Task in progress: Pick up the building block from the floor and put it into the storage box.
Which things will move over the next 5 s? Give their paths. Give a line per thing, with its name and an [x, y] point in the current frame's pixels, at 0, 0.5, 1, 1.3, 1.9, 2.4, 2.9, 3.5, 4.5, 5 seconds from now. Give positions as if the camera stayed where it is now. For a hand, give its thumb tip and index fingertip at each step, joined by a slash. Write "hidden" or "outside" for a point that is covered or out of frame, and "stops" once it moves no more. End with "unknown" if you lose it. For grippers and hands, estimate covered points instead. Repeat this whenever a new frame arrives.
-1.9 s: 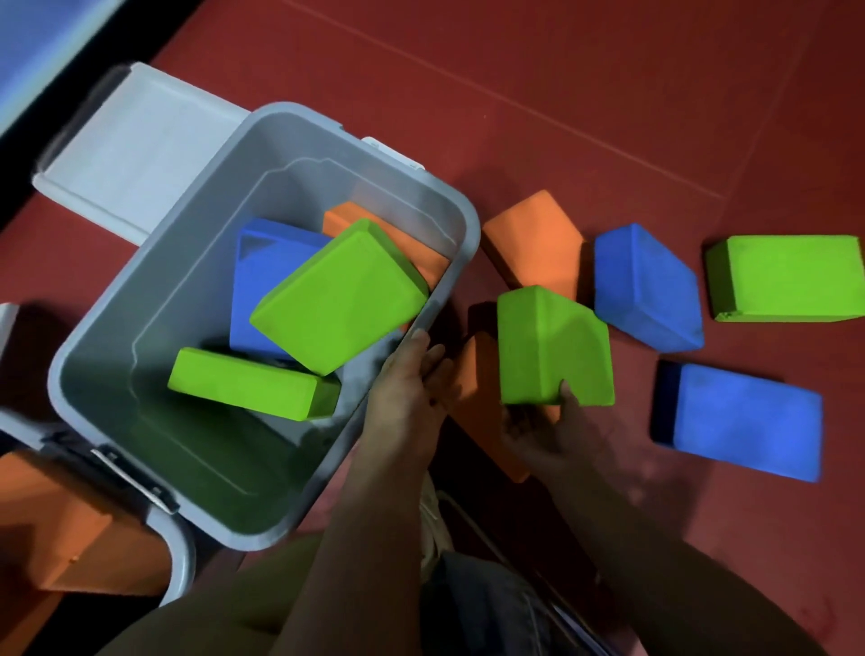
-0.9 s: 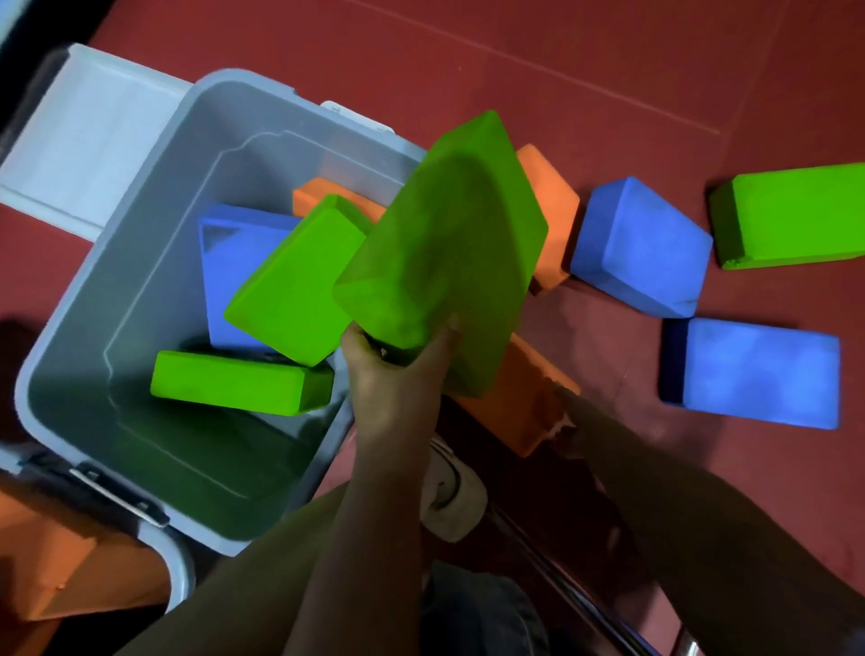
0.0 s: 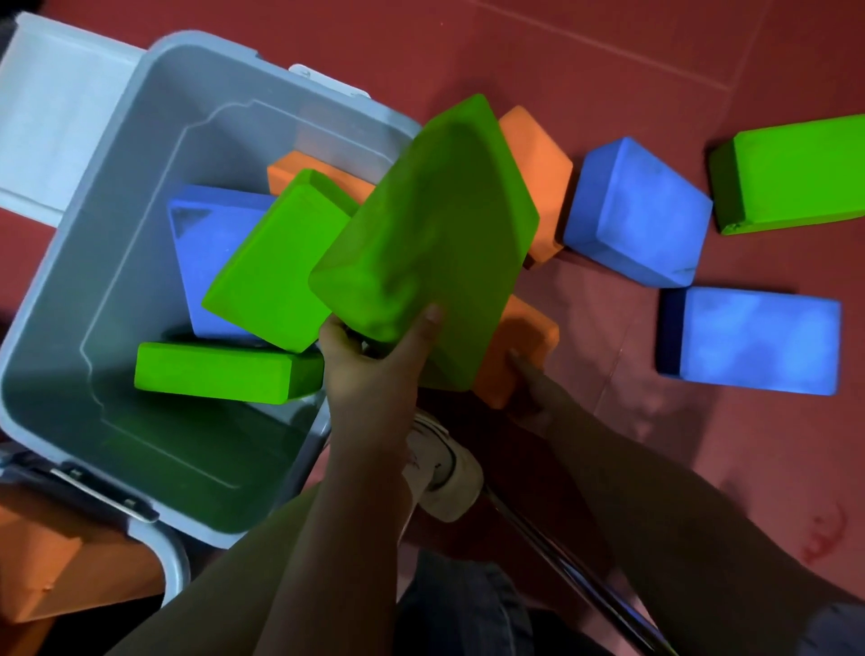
green foam block: [430, 243] [343, 268] [142, 407] outside stops
orange foam block: [518, 348] [554, 272] [381, 175] [245, 325] [238, 367] stops
blue foam block: [637, 212] [637, 212] [637, 212] [637, 212] [637, 212] [637, 212] [644, 215] [582, 99] [516, 131] [495, 38]
orange foam block: [538, 176] [538, 176] [538, 176] [538, 176] [538, 176] [538, 176] [538, 176] hidden [569, 223] [618, 192]
left hand: [438, 308]/[381, 297] [390, 327]/[312, 322] [105, 491]/[136, 457] outside outside [621, 135]/[608, 132] [549, 116]/[572, 134] [564, 135]/[527, 141] [554, 128]/[493, 151] [514, 56]/[456, 66]
right hand: [500, 349]/[503, 356] [570, 300]/[575, 312] [302, 346]/[375, 299] [238, 416]/[288, 329] [410, 66]/[413, 111] [650, 233]/[629, 253] [629, 220]/[584, 239] [632, 157]/[575, 163] [536, 224]/[528, 262] [598, 216]/[582, 229]

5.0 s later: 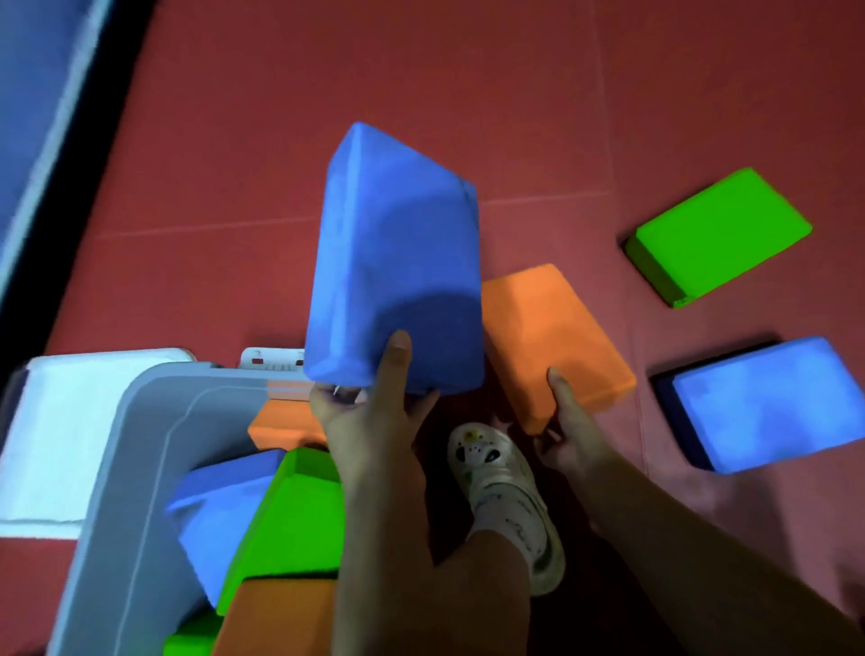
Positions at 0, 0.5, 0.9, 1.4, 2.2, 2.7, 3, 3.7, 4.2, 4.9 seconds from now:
blue foam block: [397, 264] [149, 559] [135, 599] [226, 525] stops
orange foam block: [554, 345] [363, 340] [159, 390] stops
blue foam block: [764, 404] [764, 404] [764, 404] [764, 404] [765, 398] [748, 381] [689, 364] [542, 321] [553, 305] [549, 290]
green foam block: [718, 237] [718, 237] [718, 237] [718, 237] [718, 237] [718, 237] [718, 237] [718, 237] [713, 224] [696, 248]
left hand: [401, 341]/[362, 349] outside outside [585, 421]/[616, 431] [536, 402]/[579, 402] [532, 395]/[560, 398] unknown
right hand: [547, 373]/[538, 391] [352, 503]/[427, 406] [256, 602]/[293, 517] [685, 445]/[676, 463] [712, 429]/[706, 435] [702, 406]/[690, 416] unknown

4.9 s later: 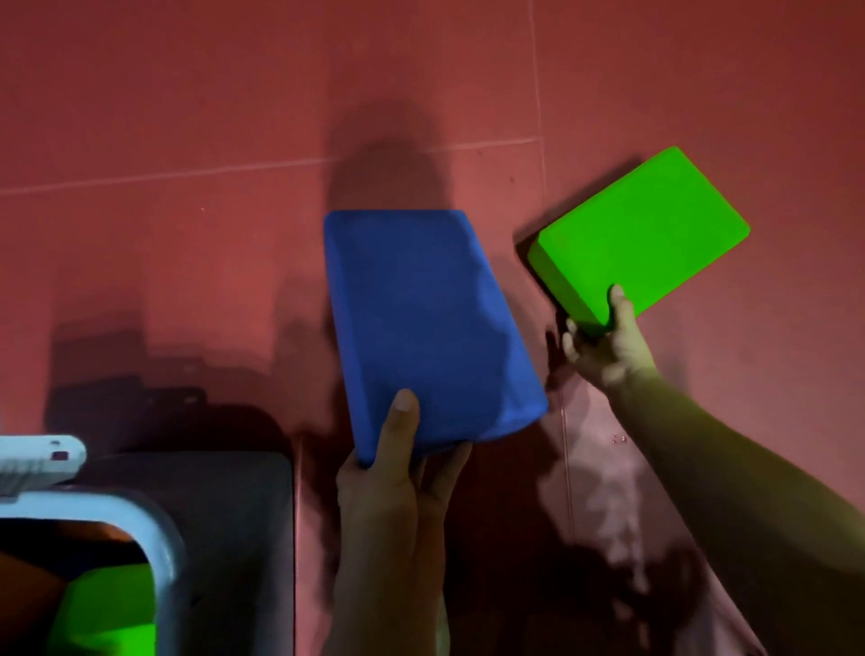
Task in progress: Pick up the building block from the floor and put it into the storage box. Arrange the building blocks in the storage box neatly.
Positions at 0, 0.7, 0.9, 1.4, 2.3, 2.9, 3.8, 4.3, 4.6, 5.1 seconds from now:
blue foam block: [430, 329] [291, 273] [23, 320] hidden outside outside stops
green foam block: [638, 239] [544, 259] [438, 296] hidden outside stops
left hand: [412, 395]/[412, 380] [240, 433]/[252, 418] outside unknown
right hand: [606, 286]/[588, 300] [506, 389]/[492, 366] [437, 452]/[435, 422] outside unknown

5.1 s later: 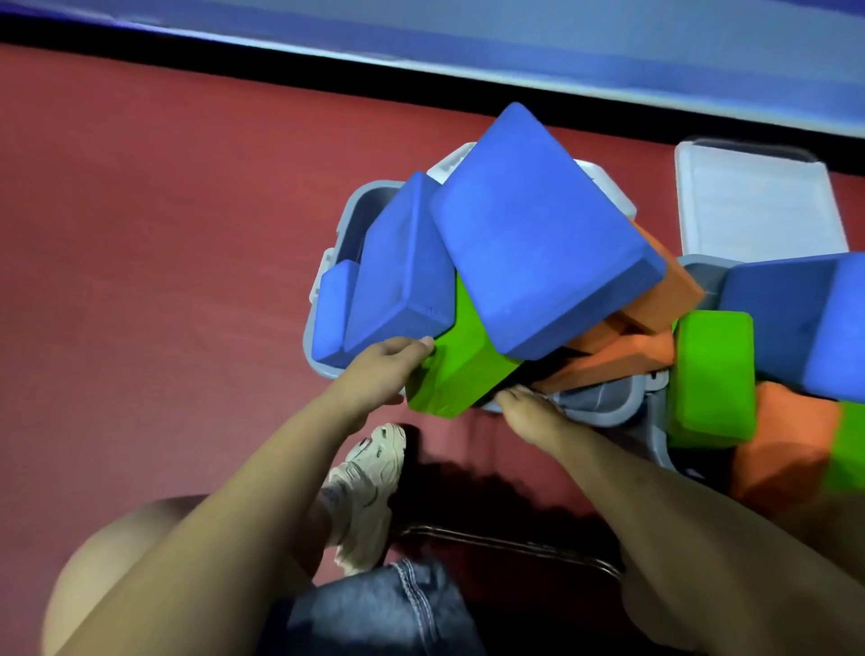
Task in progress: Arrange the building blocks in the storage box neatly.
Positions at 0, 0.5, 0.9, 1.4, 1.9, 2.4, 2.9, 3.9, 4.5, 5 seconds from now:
gray plastic storage box: [476, 314] [475, 340] stops
blue foam block: [543, 233] [543, 233] [543, 233] [531, 273] [531, 268] [528, 267] [497, 279] [472, 236] [472, 236] [466, 255]
blue foam block: [401, 271] [401, 271] [401, 271] [393, 303] [396, 297] [343, 257] [358, 241] [387, 226] [355, 243] [354, 247]
blue foam block: [334, 311] [334, 311] [334, 311] [334, 311] [334, 311] [334, 311] [334, 311] [351, 344] [370, 351] [370, 351]
left hand: [429, 334]/[434, 351] [429, 362]/[434, 379] [361, 293]/[374, 301] [435, 399]/[379, 298] [422, 387]/[377, 298] [357, 268]/[269, 197] [355, 223]/[295, 191] [378, 325]/[321, 317] [312, 268]/[327, 285] [330, 262]/[316, 245]
right hand: [507, 398]/[501, 401] [494, 438]/[494, 444] [430, 494]/[418, 454] [422, 319]/[440, 274] [431, 316]/[448, 268] [444, 306]/[451, 284] [366, 207]/[399, 198] [360, 220]/[398, 154] [354, 254]/[368, 193] [381, 201]/[380, 164]

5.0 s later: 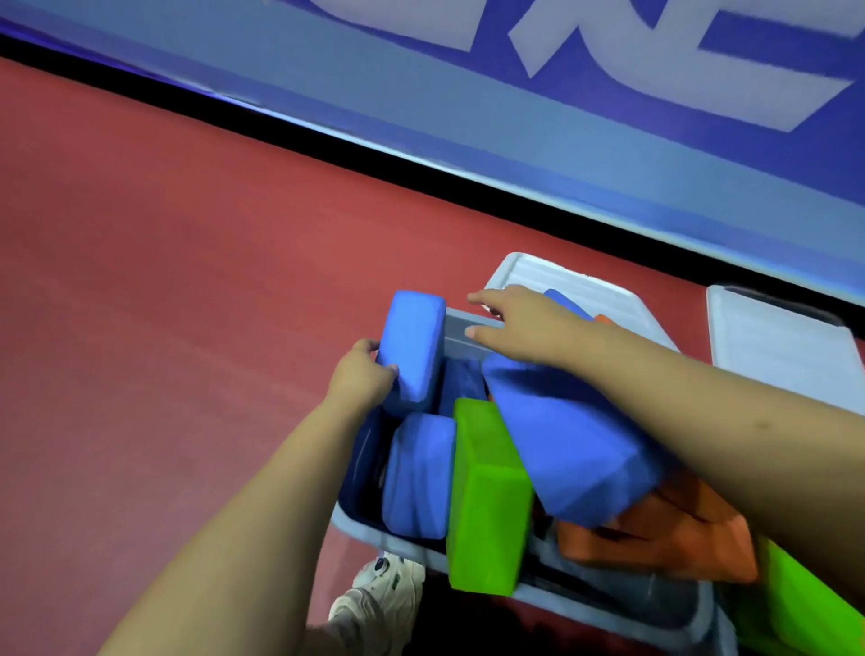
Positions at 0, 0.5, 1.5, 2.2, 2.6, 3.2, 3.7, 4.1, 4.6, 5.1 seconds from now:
blue foam block: [574, 419] [609, 428] [629, 548] [628, 543] [648, 557] [568, 538] [574, 563] stops
left hand: [391, 367]/[377, 344] [524, 367]/[505, 374] [550, 413]/[547, 435] [617, 516]/[581, 460] [633, 549]/[620, 495] [555, 564]/[527, 497] [467, 374]/[473, 381] [437, 293]/[401, 274] [436, 329]/[411, 278] [436, 288]/[404, 243]
right hand: [466, 325]/[467, 286] [597, 396]/[625, 324] [664, 628]/[701, 526] [755, 612]/[760, 533] [744, 614]/[785, 511] [637, 625]/[667, 516] [559, 449]/[577, 381] [481, 349]/[494, 345] [446, 371]/[470, 356] [444, 381]/[482, 366]

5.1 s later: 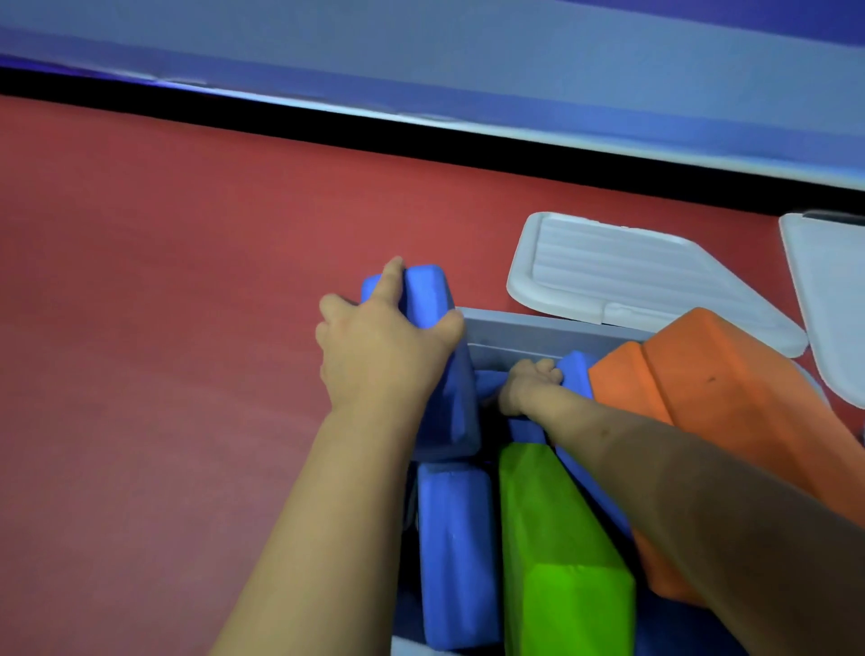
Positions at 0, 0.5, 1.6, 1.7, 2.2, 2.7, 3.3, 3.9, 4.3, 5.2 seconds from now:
blue foam block: [422, 358] [401, 374] [414, 368] [415, 364] [432, 368] [418, 372] [436, 380] [443, 398] [451, 394] [435, 402]
blue foam block: [457, 555] [457, 555] [457, 555] [457, 555] [457, 555] [457, 555] [457, 555] [457, 555] [457, 555] [436, 584]
blue foam block: [507, 403] [491, 403] [540, 370] [538, 369] [538, 370] [542, 372] [539, 368] [511, 367] [516, 384] [521, 428]
left hand: [454, 306]/[396, 244] [420, 302]/[348, 238] [451, 329]/[369, 256] [452, 321]/[373, 248] [455, 326]/[388, 262] [427, 312]/[364, 259] [478, 339]/[414, 280] [429, 391]/[418, 345] [438, 382]/[430, 340] [438, 496]/[405, 468]
right hand: [478, 404]/[522, 374] [464, 426]/[512, 364] [508, 415]/[606, 359] [504, 418]/[599, 360] [504, 417]/[599, 361] [515, 414]/[597, 364] [511, 415]/[595, 359] [494, 390]/[496, 342] [506, 433]/[502, 380] [511, 443]/[510, 372]

